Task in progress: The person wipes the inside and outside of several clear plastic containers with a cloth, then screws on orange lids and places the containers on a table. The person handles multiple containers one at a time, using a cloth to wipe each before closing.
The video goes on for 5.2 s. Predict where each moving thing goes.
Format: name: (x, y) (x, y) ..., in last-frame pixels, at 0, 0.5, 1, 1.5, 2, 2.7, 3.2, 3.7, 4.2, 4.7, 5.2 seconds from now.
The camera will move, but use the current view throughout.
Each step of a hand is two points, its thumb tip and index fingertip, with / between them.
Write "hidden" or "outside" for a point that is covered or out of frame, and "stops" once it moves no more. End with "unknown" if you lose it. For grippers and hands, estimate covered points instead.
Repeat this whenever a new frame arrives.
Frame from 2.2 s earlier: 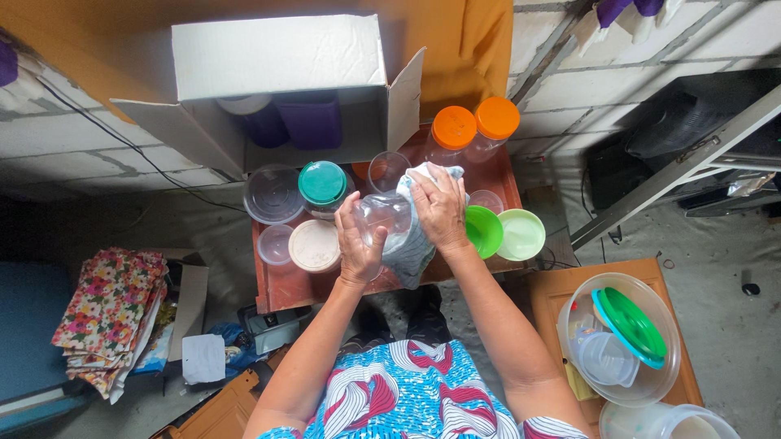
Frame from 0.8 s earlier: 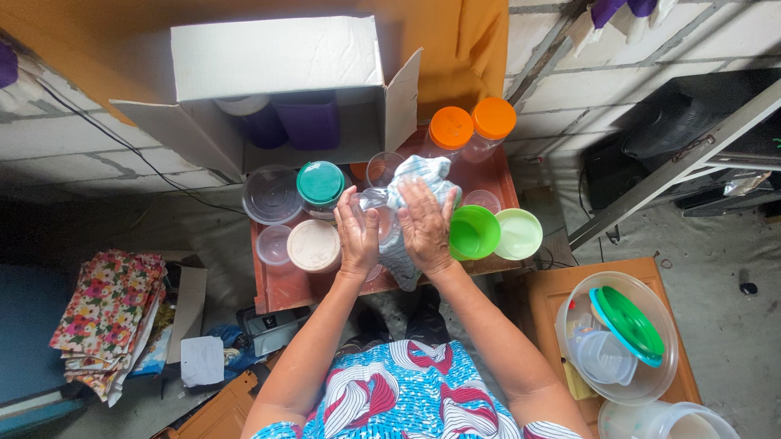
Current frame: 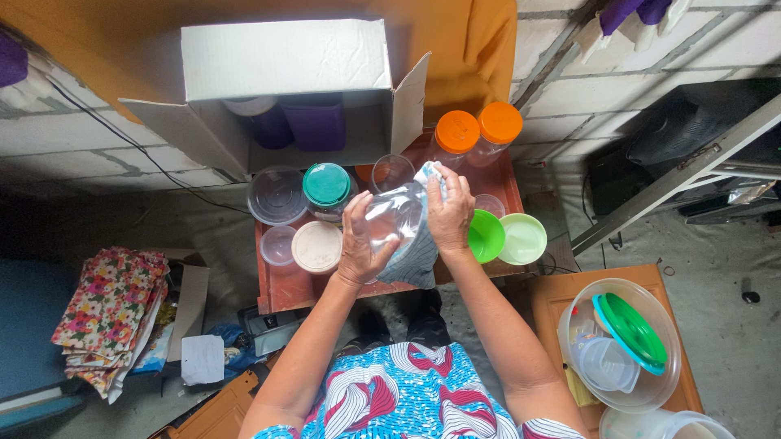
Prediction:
clear plastic jar: (395, 212) (383, 216) (383, 216) (396, 213) (380, 215) (378, 221) (390, 213) (390, 225) (394, 222) (384, 201) (391, 205)
blue and white checked cloth: (417, 240) (412, 203) (409, 203) (421, 243) (408, 196) (403, 196) (414, 237) (414, 214) (408, 218) (405, 225) (411, 238)
left hand: (401, 239)/(369, 194) (378, 212)/(361, 197) (373, 212)/(361, 197) (399, 240)/(362, 192) (374, 209)/(356, 190) (360, 208)/(355, 200) (389, 230)/(355, 195) (367, 215)/(373, 214) (383, 227)/(374, 201) (371, 217)/(362, 189) (370, 215)/(371, 189)
right hand: (432, 179)/(436, 170) (398, 221)/(396, 203) (399, 215)/(398, 193) (438, 177)/(445, 172) (397, 212)/(399, 192) (394, 218)/(396, 192) (429, 178)/(437, 170) (416, 191)/(429, 178) (437, 186)/(433, 174) (424, 201)/(420, 191) (419, 223)/(421, 206)

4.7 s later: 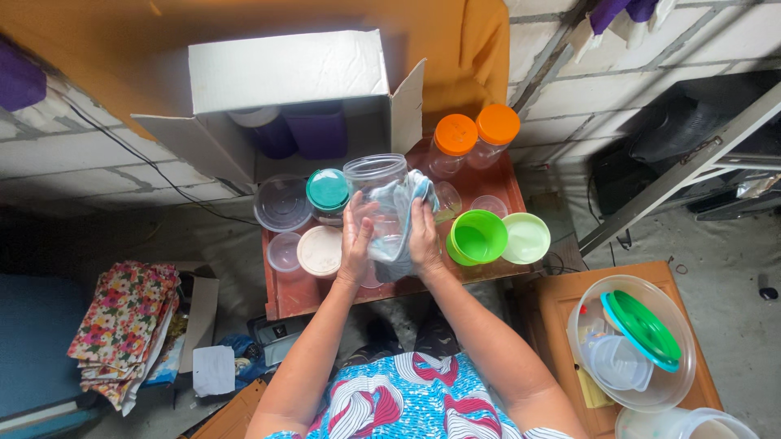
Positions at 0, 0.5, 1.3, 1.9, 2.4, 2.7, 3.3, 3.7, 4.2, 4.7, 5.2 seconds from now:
clear plastic jar: (381, 205) (387, 208) (397, 217) (420, 219) (419, 211) (428, 214) (404, 209) (425, 230) (425, 244) (419, 245) (385, 259)
blue and white checked cloth: (403, 228) (407, 239) (418, 249) (436, 255) (438, 230) (440, 243) (434, 228) (430, 210) (410, 213) (419, 219) (406, 228)
left hand: (367, 220)/(359, 194) (366, 219)/(367, 193) (408, 235)/(379, 203) (432, 248)/(397, 207) (422, 239)/(383, 201) (450, 234)/(394, 193) (422, 224)/(367, 192) (436, 230)/(403, 197) (426, 239)/(401, 204) (431, 245)/(394, 204) (384, 263)/(353, 230)
right hand: (420, 203)/(417, 194) (415, 224)/(418, 208) (445, 220)/(430, 212) (454, 200)/(430, 202) (460, 200)/(451, 191) (462, 186)/(439, 186) (454, 189)/(449, 185) (459, 195)/(452, 171) (425, 196)/(433, 207) (418, 194)/(429, 206) (421, 180)/(413, 189)

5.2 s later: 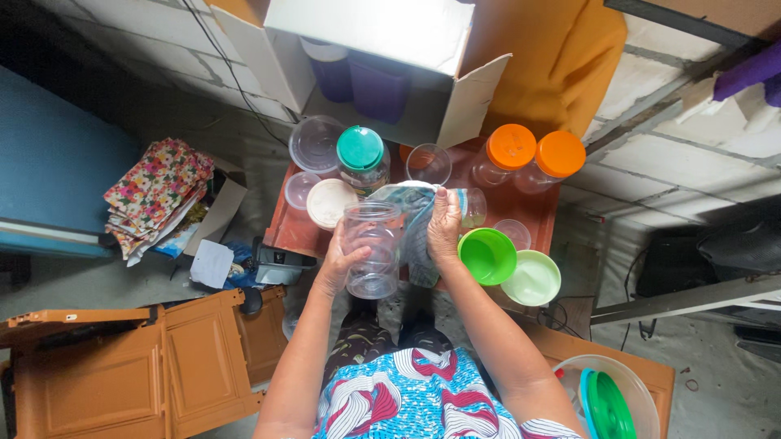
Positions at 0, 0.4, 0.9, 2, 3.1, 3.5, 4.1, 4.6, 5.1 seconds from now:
clear plastic jar: (372, 249) (360, 251) (367, 249) (493, 215) (535, 211) stops
blue and white checked cloth: (414, 228) (418, 224) (414, 232) (405, 245) stops
clear plastic jar: (427, 166) (427, 166) (427, 166) (427, 166) (427, 166) (427, 166) (427, 166) (427, 166) (418, 179)
left hand: (368, 252)/(357, 209) (357, 253)/(343, 214) (368, 252)/(354, 207) (477, 236)/(487, 174) (528, 200)/(524, 183) (510, 203)/(511, 183) (405, 195)/(411, 183) (377, 218)/(380, 199) (376, 220)/(380, 201)
right hand: (441, 190)/(430, 195) (450, 188)/(446, 196) (429, 210)/(447, 199) (531, 228)/(532, 211) (562, 217)/(565, 212) (565, 222)/(577, 220) (411, 225)/(437, 203) (402, 229)/(423, 211) (415, 202)/(421, 196)

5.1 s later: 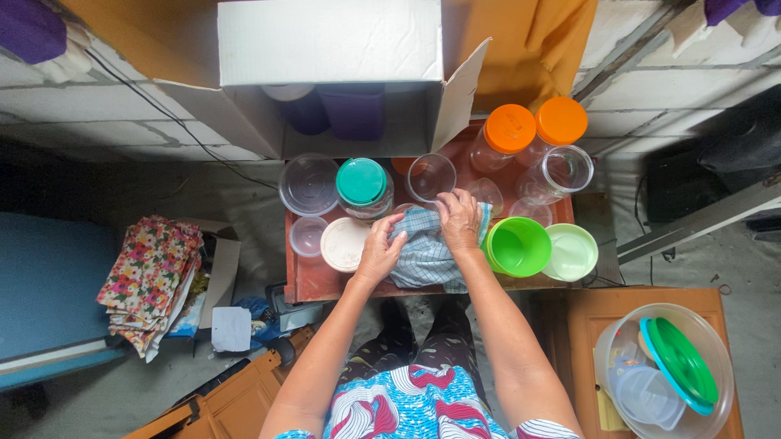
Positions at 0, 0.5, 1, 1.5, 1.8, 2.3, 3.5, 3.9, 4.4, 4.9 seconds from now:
blue and white checked cloth: (427, 250) (427, 250) (427, 250) (427, 250) (427, 250) (427, 250) (437, 258) (434, 263) (442, 260) (449, 258)
orange lid: (402, 165) (402, 165) (402, 165) (402, 165) (411, 171) (427, 176) (435, 229) (439, 234) (448, 230) (451, 228)
clear plastic jar: (431, 180) (462, 172) (455, 158) stops
left hand: (405, 236)/(402, 215) (420, 222)/(416, 204) (426, 201)/(418, 183) (422, 189)/(415, 169) (417, 191)/(418, 187) (418, 190)/(417, 185) (423, 225)/(424, 223) (411, 218)/(416, 218) (435, 229)/(433, 222) (449, 228)/(444, 218)
right hand: (436, 204)/(440, 196) (464, 194)/(470, 188) (461, 181)/(472, 157) (461, 177)/(466, 155) (462, 177)/(468, 155) (445, 222)/(475, 192) (453, 226)/(449, 208) (465, 227)/(460, 232) (469, 227)/(463, 225) (468, 220)/(467, 219)

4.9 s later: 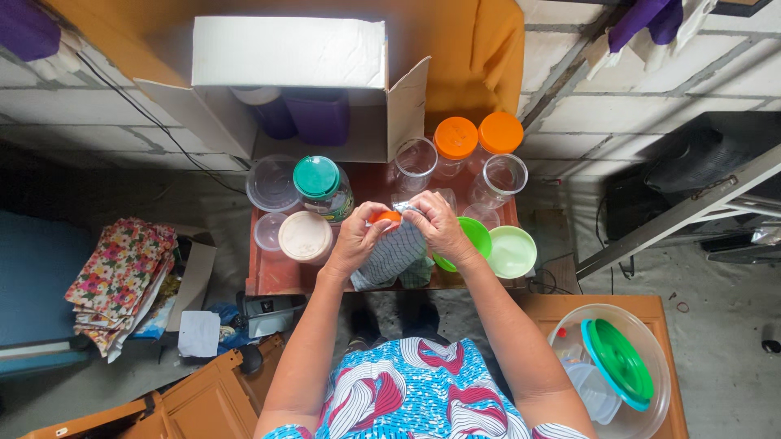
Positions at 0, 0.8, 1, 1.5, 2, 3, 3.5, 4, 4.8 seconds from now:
blue and white checked cloth: (394, 252) (397, 246) (397, 246) (394, 248) (393, 244) (388, 252) (384, 256) (375, 264) (381, 262)
orange lid: (386, 218) (392, 208) (387, 200) (388, 195) (384, 203) (379, 217) (372, 211) (370, 234) (374, 226)
left hand: (389, 222)/(386, 213) (387, 212)/(386, 204) (360, 199)/(366, 190) (372, 201)/(363, 178) (375, 211)/(374, 181) (370, 223)/(370, 193) (365, 225)/(359, 194) (365, 215)/(368, 205) (370, 217)/(374, 208)
right hand: (405, 214)/(406, 214) (414, 204)/(409, 207) (416, 196)/(409, 203) (407, 207)/(405, 201) (399, 180)/(405, 160) (399, 196)/(400, 190) (395, 191)/(396, 184) (380, 209)/(379, 206) (398, 209)/(398, 203)

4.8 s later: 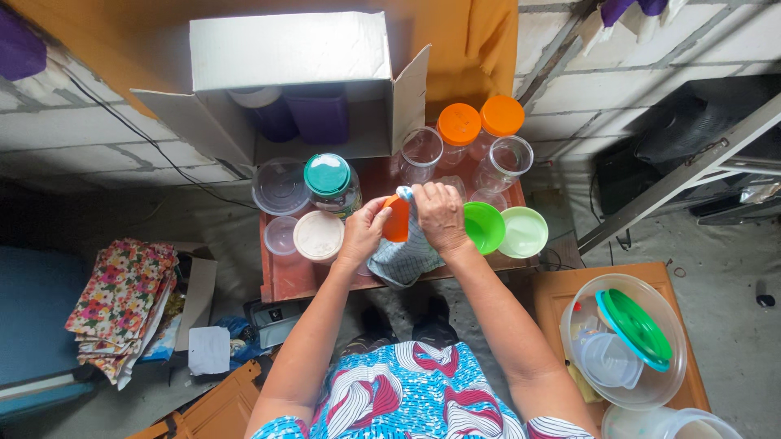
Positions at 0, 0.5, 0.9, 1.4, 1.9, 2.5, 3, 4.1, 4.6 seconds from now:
orange lid: (395, 218) (395, 210) (384, 203) (394, 208) (391, 212) (376, 208) (398, 209) (390, 215) (391, 211)
left hand: (389, 210)/(391, 201) (381, 208)/(384, 196) (367, 197)/(375, 188) (376, 202)/(387, 195) (375, 203)/(385, 197) (358, 192)/(366, 181) (382, 211)/(383, 210) (383, 211)/(386, 204) (376, 211)/(381, 206)
right hand: (419, 198)/(418, 192) (421, 200)/(423, 194) (411, 202)/(416, 183) (407, 206)/(401, 189) (405, 205)/(401, 193) (394, 233)/(391, 224) (419, 199)/(418, 197) (404, 204)/(402, 196) (413, 194)/(408, 189)

